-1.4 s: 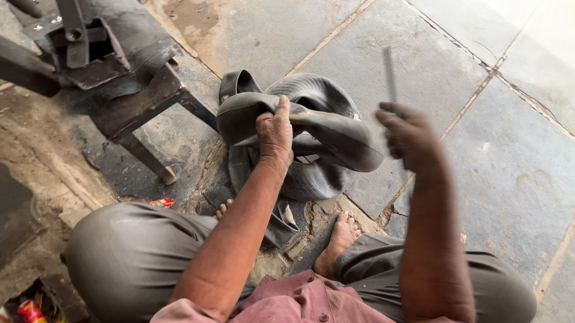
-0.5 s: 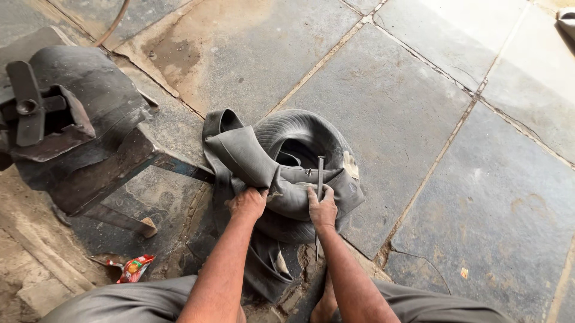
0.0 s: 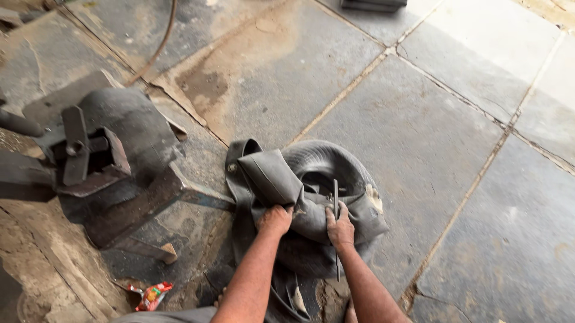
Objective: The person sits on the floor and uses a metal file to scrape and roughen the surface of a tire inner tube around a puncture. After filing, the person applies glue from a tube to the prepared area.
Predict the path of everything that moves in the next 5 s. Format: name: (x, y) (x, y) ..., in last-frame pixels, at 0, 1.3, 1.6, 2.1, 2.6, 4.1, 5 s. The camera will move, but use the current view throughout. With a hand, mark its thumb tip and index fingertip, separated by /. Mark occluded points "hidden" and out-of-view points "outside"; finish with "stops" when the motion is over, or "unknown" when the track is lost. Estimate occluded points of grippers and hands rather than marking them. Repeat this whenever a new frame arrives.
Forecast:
flat metal file: (337, 223) (334, 226) (334, 225) (334, 225) (333, 228) (389, 267) (361, 254)
smooth grey punctured inner tube: (305, 205) (312, 211) (312, 210) (311, 212) (310, 214) (310, 266) (310, 260)
left hand: (294, 205)/(280, 211) (295, 210)/(281, 220) (295, 210)/(280, 221) (294, 212)/(280, 219) (294, 215)/(279, 223) (303, 240)/(311, 230) (297, 274)/(288, 266)
right hand: (327, 207)/(340, 199) (325, 212)/(335, 203) (325, 212)/(335, 203) (324, 213)/(334, 202) (324, 216)/(334, 205) (374, 249)/(366, 253) (346, 272)/(346, 261)

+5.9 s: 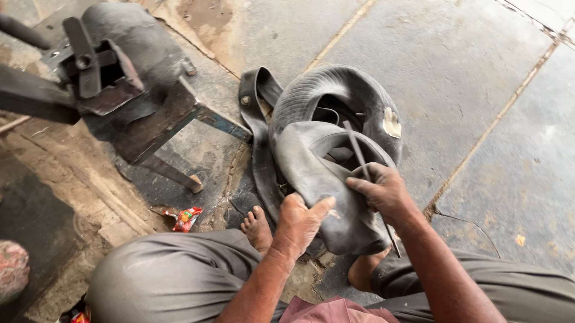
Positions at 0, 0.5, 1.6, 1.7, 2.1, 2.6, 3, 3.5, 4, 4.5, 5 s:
flat metal file: (369, 182) (371, 188) (367, 185) (365, 174) (368, 175) (371, 179) (373, 180) (374, 179) (375, 181) (376, 173) (383, 167)
left hand: (332, 201)/(328, 206) (336, 201)/(319, 213) (334, 203)/(317, 213) (334, 203)/(318, 214) (334, 204)/(317, 215) (335, 205)/(318, 215) (335, 205)/(319, 215) (335, 206)/(319, 216) (334, 207)/(319, 216) (326, 195)/(319, 205) (316, 184)/(314, 194)
right hand: (349, 181)/(352, 180) (352, 180)/(353, 178) (358, 181)/(352, 172) (359, 175)/(353, 169) (362, 175)/(356, 165) (363, 177)/(359, 172) (366, 176)/(362, 173) (366, 177)/(362, 173) (368, 178)/(364, 174) (370, 175)/(368, 169) (375, 164)/(372, 161)

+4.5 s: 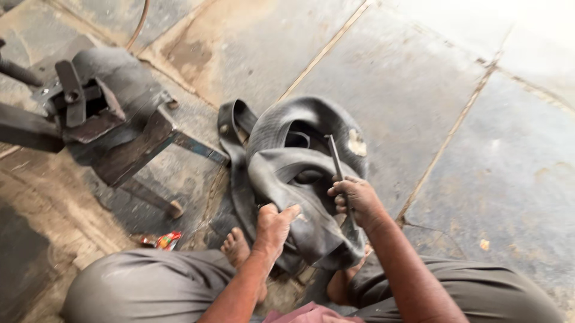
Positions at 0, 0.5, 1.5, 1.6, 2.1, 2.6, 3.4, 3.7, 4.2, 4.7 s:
flat metal file: (342, 184) (347, 178) (341, 167) (340, 167) (339, 200) (334, 241) (338, 244) (321, 220) (328, 221) (339, 231)
smooth grey punctured inner tube: (305, 205) (307, 204) (298, 200) (300, 198) (294, 195) (295, 194) (297, 194) stops
left hand: (298, 207)/(293, 218) (287, 197)/(287, 207) (304, 225)/(312, 227) (312, 231)/(313, 224) (309, 230)/(310, 221) (309, 231)/(310, 225) (311, 232)/(309, 233) (308, 231)/(306, 230) (310, 234)/(309, 226) (309, 231)/(306, 218)
right hand: (337, 186)/(335, 182) (339, 176)/(336, 174) (335, 179)/(330, 169) (335, 176)/(330, 167) (357, 235)/(358, 203) (352, 277)/(349, 240) (361, 284)/(356, 249) (341, 254)/(337, 227) (343, 243)/(336, 222) (360, 258)/(339, 242)

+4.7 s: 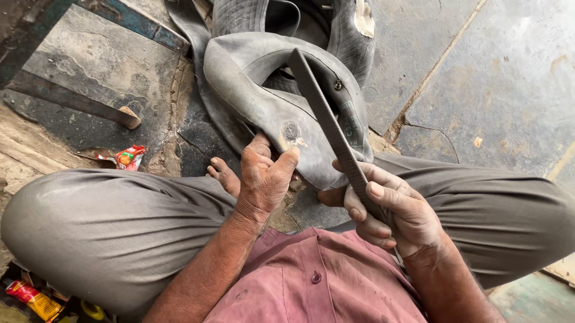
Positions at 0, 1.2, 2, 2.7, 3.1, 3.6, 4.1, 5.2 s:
flat metal file: (343, 151) (329, 166) (334, 164) (311, 143) (315, 137) (315, 133) (316, 134) (366, 120)
smooth grey punctured inner tube: (287, 103) (286, 104) (286, 98) (291, 106) (289, 102) (285, 99) (288, 98) (267, 87)
left hand: (297, 151)/(293, 133) (301, 150)/(302, 155) (301, 150)/(300, 154) (302, 155)/(302, 146) (306, 162)/(306, 152) (299, 156)/(298, 160) (295, 152)/(295, 153) (293, 150)/(293, 152)
right hand: (371, 187)/(339, 166) (347, 209)/(344, 167) (357, 214)/(353, 172) (335, 186)/(331, 149) (337, 180)/(334, 145) (337, 178)/(332, 143) (331, 175)/(329, 142) (370, 156)/(366, 124)

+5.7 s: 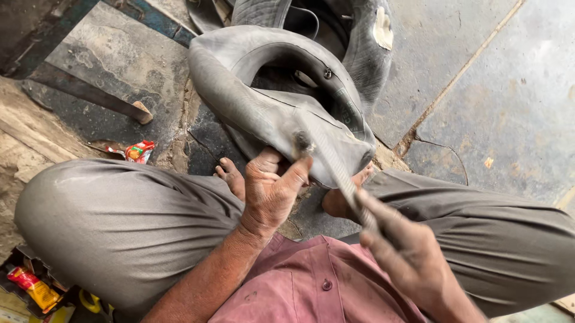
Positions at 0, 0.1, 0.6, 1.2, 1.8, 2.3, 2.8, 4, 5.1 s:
flat metal file: (341, 178) (330, 171) (318, 155) (318, 147) (335, 179) (330, 172) (318, 153) (348, 180) (318, 151)
left hand: (309, 161)/(308, 153) (309, 160)/(309, 153) (305, 159)/(304, 157) (303, 160)/(301, 159) (307, 161)/(303, 170) (308, 161)/(301, 167) (308, 163)/(299, 168) (305, 168)/(299, 172) (304, 168)/(295, 173)
right hand: (362, 229)/(360, 185) (353, 227)/(351, 186) (343, 213)/(340, 173) (342, 198)/(340, 160) (357, 226)/(352, 185) (352, 220)/(348, 180) (346, 211)/(344, 171) (373, 225)/(366, 186) (343, 194)/(336, 159)

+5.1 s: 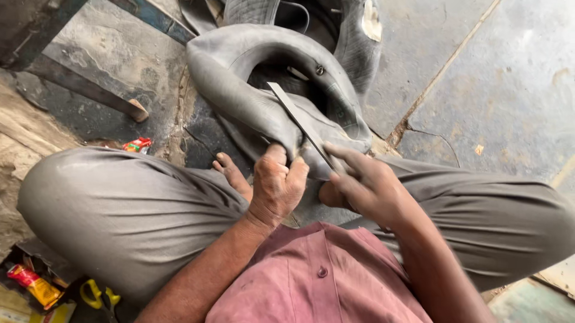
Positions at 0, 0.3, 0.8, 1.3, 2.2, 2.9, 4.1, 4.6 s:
flat metal file: (314, 139) (335, 164) (334, 164) (325, 160) (328, 163) (316, 142) (322, 163) (315, 150)
left hand: (300, 157)/(292, 162) (298, 154)/(292, 147) (298, 155)/(298, 146) (301, 154)/(303, 167) (302, 151)/(305, 155) (301, 151)/(297, 154) (303, 153)/(295, 160) (303, 156)/(295, 160)
right hand: (338, 179)/(331, 148) (363, 203)/(356, 169) (361, 203)/(352, 168) (348, 199)/(339, 165) (353, 214)/(346, 176) (341, 194)/(337, 159) (345, 206)/(340, 170) (340, 197)/(337, 163)

